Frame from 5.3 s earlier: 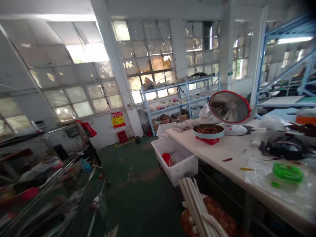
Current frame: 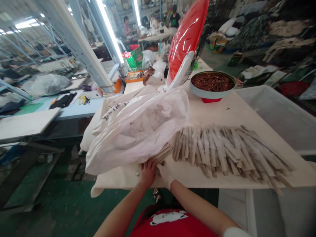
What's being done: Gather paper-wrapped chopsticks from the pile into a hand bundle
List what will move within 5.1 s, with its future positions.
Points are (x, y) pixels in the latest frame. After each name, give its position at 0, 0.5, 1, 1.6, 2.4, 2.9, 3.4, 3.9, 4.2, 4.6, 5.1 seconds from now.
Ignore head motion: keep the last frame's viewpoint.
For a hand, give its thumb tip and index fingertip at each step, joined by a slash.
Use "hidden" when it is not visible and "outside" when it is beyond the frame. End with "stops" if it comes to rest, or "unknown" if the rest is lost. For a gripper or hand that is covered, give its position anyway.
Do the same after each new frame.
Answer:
large bundle of beige paper-wrapped sticks: (157, 160) (153, 162) (154, 166) (156, 164) stops
few beige paper-wrapped sticks: hidden hidden hidden hidden hidden hidden (189, 178) (234, 204) (246, 211) (255, 215) (246, 218)
thin translucent white sleeve: hidden hidden hidden (200, 175) (223, 175) (236, 175) (254, 177) (265, 182) (285, 187) (280, 189) (277, 192)
left hand: (155, 175)/(156, 162) (154, 180)/(157, 170) (156, 192)/(157, 179) (200, 169)/(199, 169) (169, 179)/(168, 176) (164, 176)/(163, 173) (189, 184)/(188, 187) (244, 216)/(237, 218) (260, 226)/(249, 225) (271, 233)/(257, 227) (264, 234)/(250, 229)

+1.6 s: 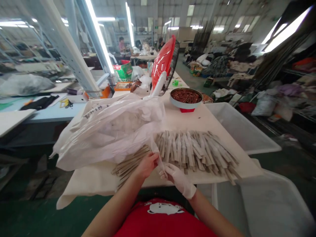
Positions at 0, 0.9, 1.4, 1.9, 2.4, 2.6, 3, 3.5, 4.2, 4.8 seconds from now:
few beige paper-wrapped sticks: hidden hidden hidden (152, 163) (172, 169) (177, 171) (181, 172) (176, 174) (177, 162) (183, 153)
thin translucent white sleeve: (158, 157) (174, 156) (183, 156) (191, 154) (193, 154) (203, 157) (199, 156) (196, 157) (193, 157) (193, 146)
left hand: (158, 152)/(159, 154) (139, 169)/(139, 167) (136, 169)/(136, 167) (151, 167)/(151, 170) (175, 174)/(172, 178) (182, 178)/(178, 180) (187, 180)/(182, 180) (183, 181)/(178, 182) (183, 168)/(177, 172) (186, 156)/(184, 160)

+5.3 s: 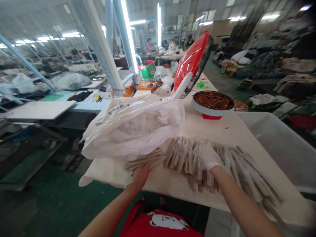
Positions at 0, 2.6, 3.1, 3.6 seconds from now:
small bunch of beige paper-wrapped sticks: hidden (169, 192) (176, 208) (186, 203)
left hand: (151, 170)/(150, 168) (179, 174)/(181, 179) (187, 185)/(187, 191) (198, 199)/(195, 196)

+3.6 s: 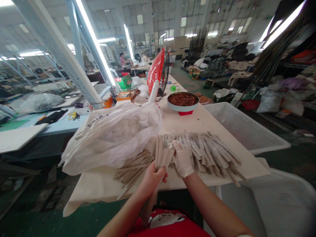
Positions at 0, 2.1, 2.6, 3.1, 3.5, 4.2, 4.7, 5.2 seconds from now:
small bunch of beige paper-wrapped sticks: (157, 174) (158, 163) (164, 162) (131, 172) (113, 164) (125, 157) (123, 160) (130, 153)
long translucent white sleeve: hidden hidden hidden hidden hidden (131, 153) (135, 159) (143, 172)
left hand: (164, 168)/(163, 168) (168, 162)/(166, 165) (170, 158)/(169, 162) (136, 165)/(138, 166) (117, 162)/(119, 163) (129, 145)/(129, 148) (131, 152)/(131, 156) (136, 143)/(135, 146)
right hand: (174, 141)/(172, 148) (182, 144)/(171, 144) (174, 151)/(170, 153) (162, 139)/(165, 138) (122, 130)/(123, 130) (130, 155)/(133, 159) (132, 172)/(136, 173) (154, 198)/(150, 202)

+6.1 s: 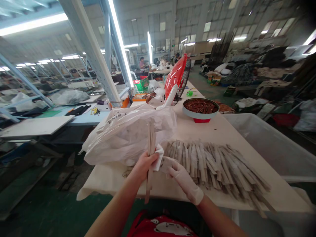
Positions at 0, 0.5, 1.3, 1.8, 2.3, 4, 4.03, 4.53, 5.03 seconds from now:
small bunch of beige paper-wrapped sticks: (150, 160) (143, 176) (155, 167) (152, 154) (162, 163) (177, 165) (178, 165) (182, 157) (175, 164)
long translucent white sleeve: (159, 158) (151, 176) (165, 165) (161, 170) (192, 151) (191, 159) (192, 159) (215, 167) (195, 164)
left hand: (159, 154)/(158, 152) (156, 174)/(152, 176) (164, 167)/(162, 161) (162, 151)/(159, 153) (169, 156)/(168, 162) (184, 167)/(181, 170) (185, 165)/(182, 168) (191, 153)/(189, 157) (185, 163)/(180, 161)
right hand: (166, 169)/(163, 159) (156, 175)/(150, 170) (162, 171)/(162, 176) (158, 193)/(159, 195) (190, 146)/(190, 153) (195, 155)/(188, 156) (196, 155)/(189, 156) (223, 155)/(207, 154) (208, 153)/(196, 148)

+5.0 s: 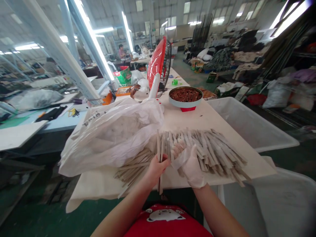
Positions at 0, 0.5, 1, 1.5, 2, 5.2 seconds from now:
small bunch of beige paper-wrapped sticks: (160, 163) (165, 166) (163, 166) (157, 164) (157, 163) (133, 160)
long translucent white sleeve: (181, 159) (185, 160) (189, 151) (187, 151) (193, 155) hidden
left hand: (170, 161)/(166, 158) (177, 165)/(171, 163) (171, 163)/(171, 164) (161, 165)/(161, 168) (159, 165)/(160, 163) (136, 157)/(139, 160)
right hand: (192, 146)/(180, 142) (200, 149)/(189, 143) (194, 146)/(190, 151) (188, 149)/(186, 153) (180, 157)/(178, 167) (156, 126)/(157, 123)

